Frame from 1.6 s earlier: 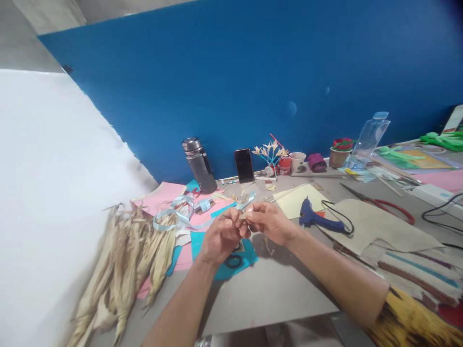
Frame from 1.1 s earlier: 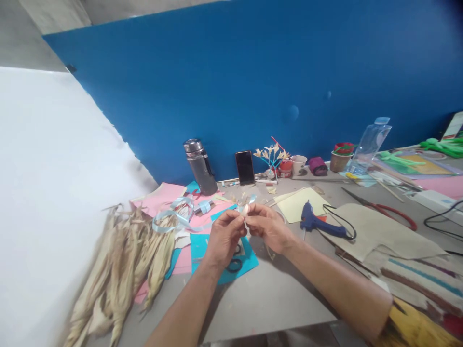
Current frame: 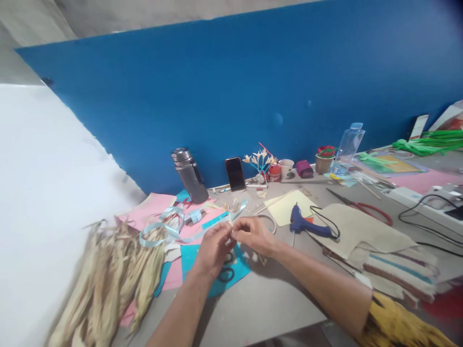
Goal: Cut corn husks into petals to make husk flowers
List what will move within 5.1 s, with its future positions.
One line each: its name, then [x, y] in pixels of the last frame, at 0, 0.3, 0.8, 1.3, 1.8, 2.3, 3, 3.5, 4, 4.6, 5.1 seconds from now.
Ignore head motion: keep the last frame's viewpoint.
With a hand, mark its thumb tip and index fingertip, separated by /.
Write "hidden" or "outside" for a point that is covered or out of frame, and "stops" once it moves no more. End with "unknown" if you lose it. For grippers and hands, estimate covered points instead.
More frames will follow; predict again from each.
small corn husk petal: [231, 225] [232, 226] [231, 221] [251, 192] [264, 191] stops
wider corn husk piece: hidden hidden hidden hidden hidden hidden [225, 240] [224, 225] [232, 234] [233, 227] [232, 225]
left hand: [234, 226]/[230, 232] [233, 226]/[228, 230] [234, 226]/[230, 227] [253, 199]/[250, 195] [260, 195]/[261, 192] [227, 202]/[230, 205] [219, 235]/[217, 240] [221, 222]/[217, 226] [231, 226]/[228, 232] [237, 237]/[231, 236] [237, 232]/[235, 234]
right hand: [237, 235]/[236, 239] [236, 236]/[234, 241] [234, 230]/[234, 234] [228, 264]/[230, 264] [234, 270]/[234, 270] [226, 283]/[231, 282] [227, 271]/[230, 267] [230, 234]/[231, 233] [233, 229]/[240, 236] [235, 223]/[242, 230] [234, 224]/[240, 232]

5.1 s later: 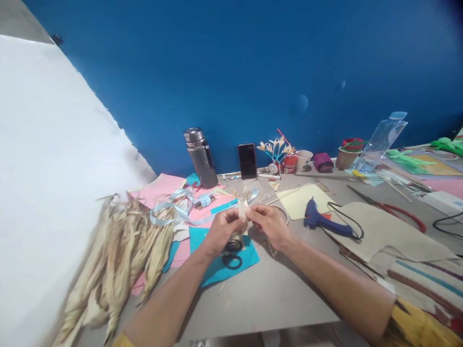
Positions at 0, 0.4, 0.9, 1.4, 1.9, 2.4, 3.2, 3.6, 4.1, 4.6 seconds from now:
wider corn husk piece: [242, 212] [244, 213] [247, 218] [257, 206] [247, 211] [240, 215] [242, 218] [242, 219] [241, 217] [241, 215]
left hand: [249, 220]/[245, 222] [246, 217]/[241, 221] [246, 215]/[239, 220] [244, 223]/[238, 228] [222, 208]/[220, 207] [242, 214]/[237, 220] [218, 208]/[214, 215] [246, 227]/[238, 229] [245, 223]/[239, 228] [246, 220]/[242, 225]
right hand: [246, 211]/[251, 220] [246, 212]/[253, 221] [248, 211]/[254, 215] [259, 198]/[265, 204] [250, 208]/[251, 208] [240, 223]/[247, 228] [247, 233]/[255, 235] [247, 232]/[254, 236] [244, 230]/[253, 233] [244, 226]/[251, 230]

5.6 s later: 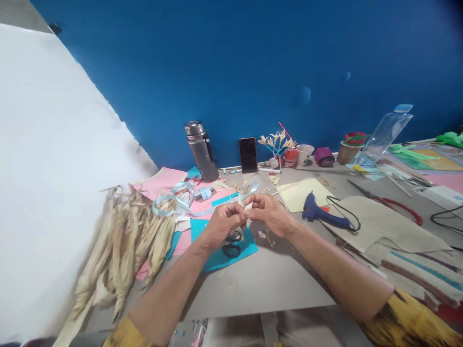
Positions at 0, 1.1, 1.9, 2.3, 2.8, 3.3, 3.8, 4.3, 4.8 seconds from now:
wider corn husk piece: [246, 208] [248, 210] [250, 216] [246, 208] [246, 206] [249, 215] [249, 209] [243, 205] [229, 195]
left hand: [248, 216]/[242, 219] [250, 221]/[241, 223] [250, 226]/[239, 228] [248, 214]/[237, 219] [248, 212]/[241, 218] [251, 219]/[242, 222] [249, 214]/[244, 214] [246, 211]/[242, 220] [233, 198]/[229, 206]
right hand: [244, 214]/[245, 206] [245, 216]/[247, 208] [252, 203]/[248, 209] [252, 201]/[249, 201] [247, 205]/[248, 198] [250, 204]/[250, 201] [243, 203]/[250, 206] [243, 203]/[248, 208] [285, 158]/[284, 162]

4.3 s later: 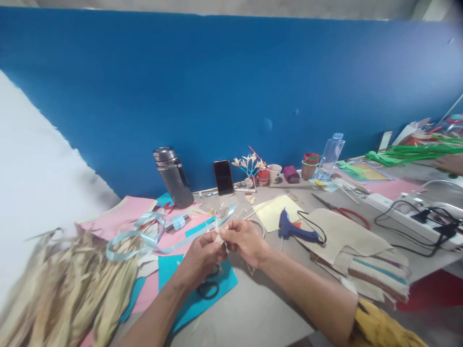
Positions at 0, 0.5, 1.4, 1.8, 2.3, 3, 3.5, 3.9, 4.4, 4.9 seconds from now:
small corn husk petal: [250, 199] [250, 199] [252, 197] [247, 192] [222, 230] [212, 224] [214, 223] [214, 224] [214, 224] [214, 231]
wider corn husk piece: [219, 234] [205, 225] [210, 226] [211, 229] [219, 241] [211, 228] [213, 228] [213, 228] [213, 229] [215, 238]
left hand: [223, 241]/[220, 252] [209, 228]/[205, 237] [213, 228]/[210, 243] [213, 228]/[208, 243] [222, 243]/[218, 244] [210, 229]/[211, 237] [213, 230]/[214, 238] [214, 230]/[216, 236] [213, 231]/[216, 238] [211, 233]/[212, 236]
right hand: [219, 233]/[225, 237] [258, 181]/[258, 184] [255, 197]/[253, 198] [251, 193]/[253, 196] [231, 239]/[233, 238] [217, 223]/[220, 222] [212, 228]/[219, 232] [215, 232]/[218, 233] [215, 231]/[218, 234] [218, 235]/[223, 241]

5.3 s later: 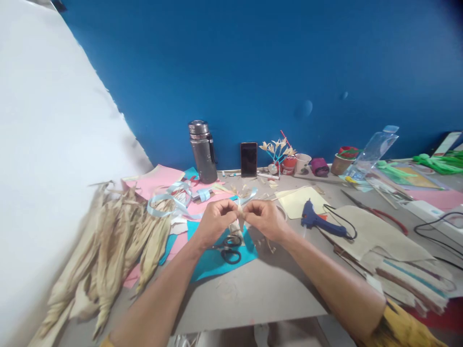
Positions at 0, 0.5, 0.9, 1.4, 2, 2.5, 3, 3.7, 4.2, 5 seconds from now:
black-handled scissors: [226, 249] [226, 249] [226, 249] [222, 250] [240, 213] [237, 220] [236, 222] [237, 225] [243, 212] [255, 203]
small corn husk petal: [240, 211] [242, 210] [232, 202] [214, 186] [204, 185] [216, 193] [213, 193] [213, 195] [219, 200] [239, 217]
wider corn husk piece: [241, 218] [242, 214] [229, 202] [212, 188] [202, 186] [215, 194] [212, 195] [212, 197] [218, 202] [239, 224]
left hand: [238, 214]/[237, 217] [241, 210]/[239, 214] [231, 203]/[227, 206] [213, 190]/[208, 195] [197, 185]/[196, 188] [214, 195]/[214, 197] [215, 196]/[214, 198] [215, 199]/[209, 202] [219, 200]/[216, 202] [235, 213]/[235, 217]
right hand: [244, 215]/[247, 219] [243, 214]/[249, 220] [245, 213]/[245, 217] [230, 251]/[233, 247] [238, 225]/[237, 225] [231, 231]/[239, 236] [230, 233]/[244, 240] [231, 237]/[244, 243] [235, 223]/[237, 223] [246, 220]/[248, 215]

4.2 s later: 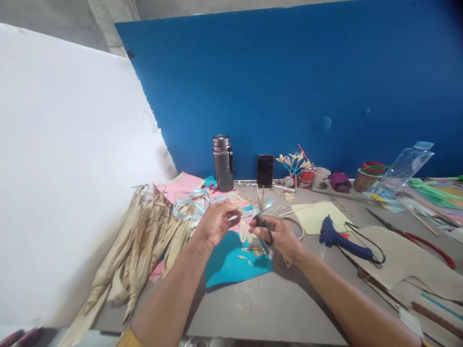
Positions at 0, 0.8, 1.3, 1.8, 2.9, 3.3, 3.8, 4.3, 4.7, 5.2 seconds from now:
black-handled scissors: [260, 221] [274, 213] [269, 223] [267, 213] [254, 227] [256, 226] [257, 226] [258, 226] [264, 218] [263, 222]
small corn husk petal: [238, 207] [256, 225] [258, 236] [244, 198] [243, 199] [243, 202] [244, 203] [242, 203] [243, 202] [257, 218]
wider corn husk piece: [237, 209] [256, 232] [258, 242] [243, 201] [243, 202] [244, 205] [244, 206] [243, 206] [243, 205] [257, 220]
left hand: [238, 207]/[235, 209] [253, 221]/[252, 225] [256, 241]/[255, 245] [244, 203]/[240, 207] [245, 203]/[242, 210] [246, 207]/[244, 213] [245, 209]/[244, 212] [242, 208]/[240, 214] [244, 207]/[241, 213] [258, 221]/[254, 225]
right hand: [252, 231]/[254, 231] [263, 228]/[264, 224] [266, 242]/[263, 236] [262, 215]/[257, 226] [244, 235]/[253, 247] [250, 232]/[251, 246] [249, 232]/[256, 249] [250, 233]/[258, 251] [254, 223]/[256, 240] [249, 238]/[251, 237]

